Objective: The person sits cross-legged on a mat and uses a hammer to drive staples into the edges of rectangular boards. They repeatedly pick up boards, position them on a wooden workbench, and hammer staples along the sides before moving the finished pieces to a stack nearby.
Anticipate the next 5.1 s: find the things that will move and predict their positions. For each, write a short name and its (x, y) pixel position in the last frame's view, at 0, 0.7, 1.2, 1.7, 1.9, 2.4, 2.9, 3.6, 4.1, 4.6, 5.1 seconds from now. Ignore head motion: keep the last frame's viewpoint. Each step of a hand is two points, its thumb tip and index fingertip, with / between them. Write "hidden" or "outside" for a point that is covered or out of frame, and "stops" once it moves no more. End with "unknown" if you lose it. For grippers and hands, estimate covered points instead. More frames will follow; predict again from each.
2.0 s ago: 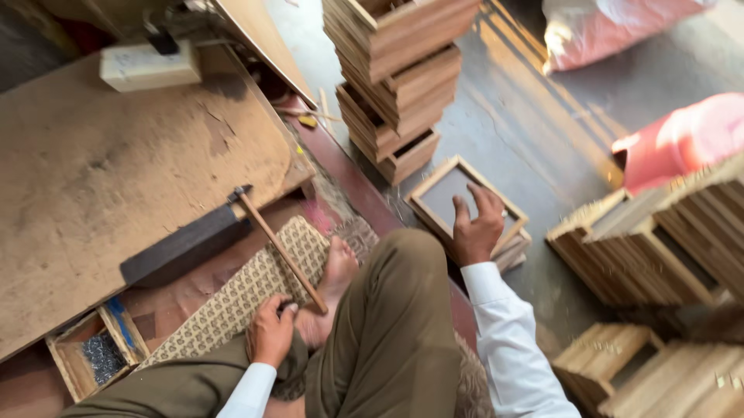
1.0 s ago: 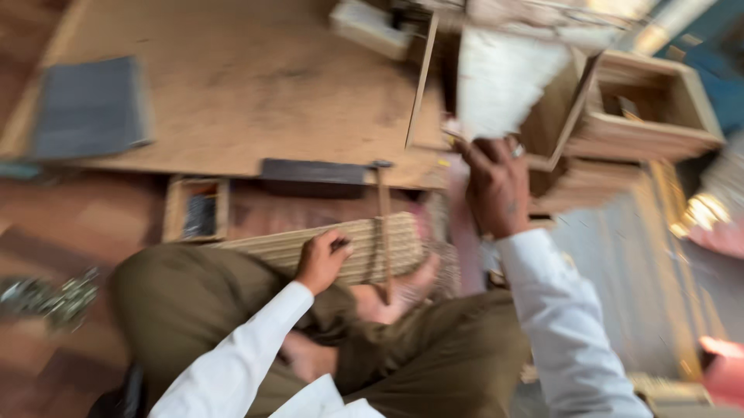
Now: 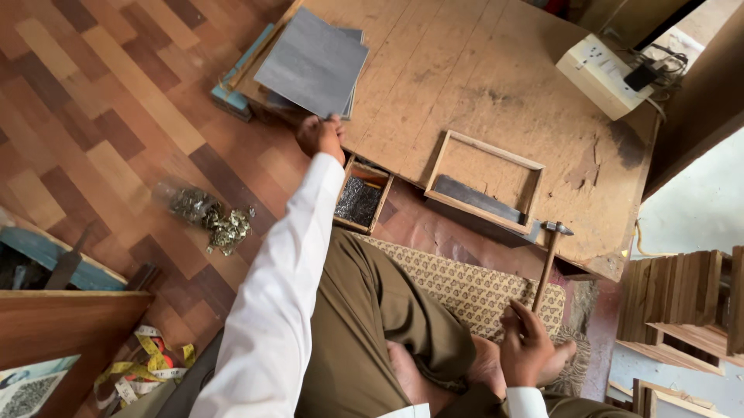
grey rectangular backing board: (312, 64) (462, 169) (456, 166) (452, 169) (450, 167) (456, 169) (456, 166) (460, 169) (462, 165) stops
small hammer with wooden handle: (545, 273) (545, 273) (545, 273) (545, 273) (545, 273) (545, 273) (545, 273) (545, 273) (545, 273) (545, 273) (523, 274)
left hand: (335, 114)/(324, 113) (410, 187)/(411, 179) (416, 172)/(413, 156) (420, 189)/(421, 173) (420, 190)/(421, 174) (423, 189)/(423, 172) (349, 202)/(354, 202) (362, 193)/(366, 191) (474, 206)/(481, 202) (494, 199)/(496, 200) (495, 205)/(498, 204)
right hand: (507, 311)/(513, 300) (519, 241)/(530, 229) (503, 213)/(511, 200) (510, 217)/(515, 209) (511, 219)/(515, 211) (509, 220)/(513, 215) (503, 217)/(507, 213) (506, 225)/(510, 218) (506, 218)/(508, 214) (515, 220)/(525, 210) (512, 310)/(497, 309)

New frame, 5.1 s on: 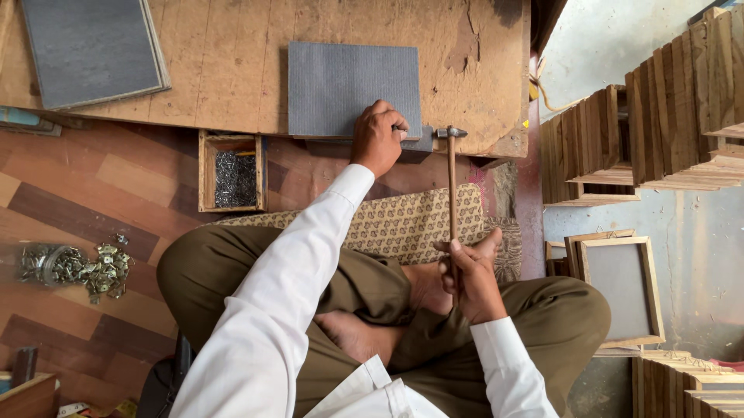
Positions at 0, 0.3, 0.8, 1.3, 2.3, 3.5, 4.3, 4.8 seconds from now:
small hammer with wooden handle: (452, 203) (437, 187) (455, 172) (435, 180) (436, 191) (381, 179) (370, 185) (379, 186)
left hand: (401, 133)/(404, 130) (399, 133)/(401, 131) (398, 132)/(399, 133) (381, 128)/(385, 127) (382, 144)/(387, 134) (249, 179)/(248, 165) (238, 203)/(238, 200) (243, 169)/(238, 169)
right hand: (454, 243)/(441, 246) (451, 244)/(457, 234) (457, 242)/(468, 226) (447, 236)/(455, 223) (447, 250)/(452, 241) (417, 247)/(412, 232) (398, 250)/(400, 239) (400, 251)/(403, 235)

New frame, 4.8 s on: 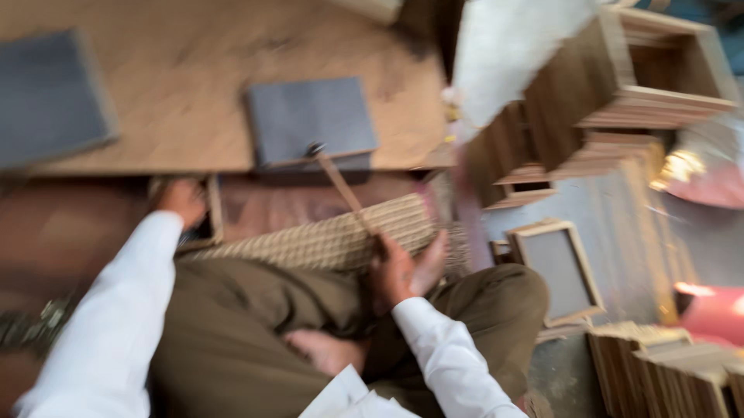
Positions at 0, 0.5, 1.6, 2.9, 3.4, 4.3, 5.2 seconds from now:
grey rectangular backing board: (312, 121) (317, 108) (316, 104) (313, 105) (317, 122) (309, 145) (299, 120)
small hammer with wooden handle: (345, 195) (356, 191) (336, 180) (355, 175) (422, 197) (428, 192) (428, 192)
left hand: (211, 186)/(207, 187) (275, 142)/(277, 144) (279, 145)/(279, 142) (261, 147)/(264, 133) (274, 167)/(260, 153) (322, 224)/(320, 217) (238, 154)/(233, 153)
right hand: (374, 244)/(375, 229) (374, 235)/(375, 219) (352, 226)/(355, 211) (359, 229)/(361, 217) (412, 236)/(413, 232) (367, 181)/(383, 163) (349, 153)/(348, 143)

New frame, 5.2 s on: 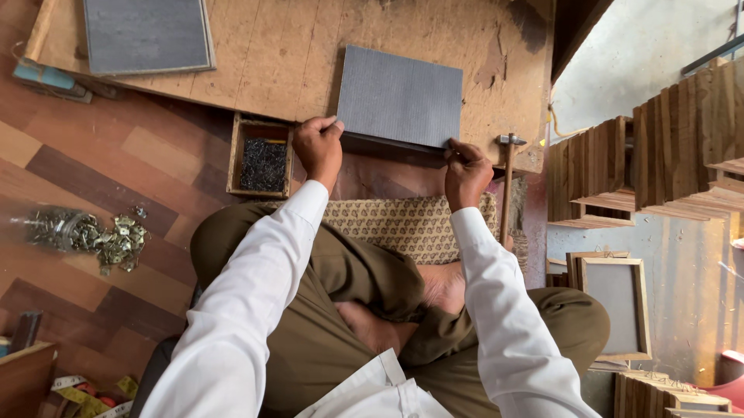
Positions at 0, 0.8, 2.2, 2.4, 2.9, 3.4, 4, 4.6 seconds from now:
grey rectangular backing board: (399, 98) (401, 101) (410, 109) (411, 109) (412, 105) (416, 103) (412, 101) (411, 98)
small hammer with wooden handle: (507, 195) (507, 195) (507, 195) (507, 195) (507, 195) (510, 199) (470, 198) (472, 197)
left hand: (340, 122)/(335, 119) (342, 124)/(340, 122) (279, 160)/(285, 163) (332, 141)/(337, 139) (442, 141)/(445, 141) stops
right hand: (451, 146)/(453, 135) (443, 153)/(448, 138) (439, 187)/(458, 146) (442, 188)/(458, 147) (443, 187)/(462, 147) (506, 243)/(516, 228) (487, 254)/(490, 245) (487, 250)/(495, 240)

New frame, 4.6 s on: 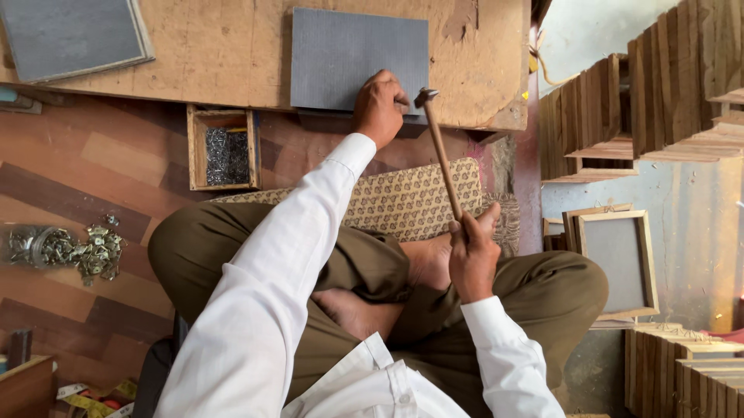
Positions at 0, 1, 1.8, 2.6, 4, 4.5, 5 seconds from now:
grey rectangular backing board: (359, 62) (359, 59) (367, 67) (391, 70) stops
small hammer with wooden handle: (443, 163) (439, 159) (414, 161) (403, 157) (410, 158) stops
left hand: (400, 106)/(402, 106) (387, 94)/(399, 78) (315, 111)/(313, 99) (231, 173)/(239, 170) (250, 137)/(255, 131) (319, 115)/(325, 108) (345, 105)/(349, 102)
right hand: (455, 220)/(463, 207) (460, 219)/(465, 204) (431, 220)/(438, 208) (420, 218)/(425, 204) (424, 219)/(430, 207) stops

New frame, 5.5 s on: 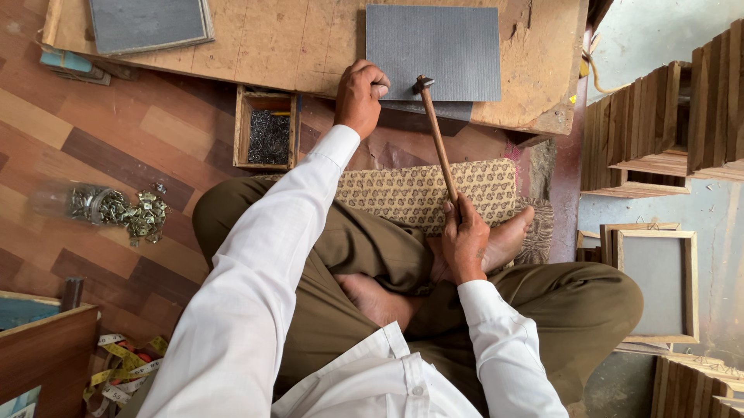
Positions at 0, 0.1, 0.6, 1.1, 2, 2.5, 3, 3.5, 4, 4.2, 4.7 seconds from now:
grey rectangular backing board: (432, 53) (431, 54) (430, 48) (429, 46) (429, 45) (428, 48) (397, 37) (394, 31) (382, 30) stops
small hammer with wooden handle: (439, 145) (439, 145) (421, 136) (435, 124) (448, 129) (433, 165) (453, 141) (490, 151) (471, 170) stops
left hand: (380, 87)/(383, 86) (381, 89)/(382, 87) (380, 86)/(382, 83) (364, 88)/(373, 68) (362, 82)/(369, 59) (379, 19)/outside (349, 90)/(341, 67) (321, 101)/(316, 82) (148, 210)/(135, 197) (141, 184)/(126, 171) (137, 159)/(132, 155)
right hand: (448, 204)/(457, 191) (448, 203)/(456, 191) (435, 201)/(443, 187) (438, 197)/(447, 181) (442, 201)/(449, 185) (434, 221)/(423, 216) (453, 192)/(441, 190) (478, 208)/(493, 197) (408, 215)/(411, 205) (405, 214)/(409, 205) (412, 217)/(418, 209)

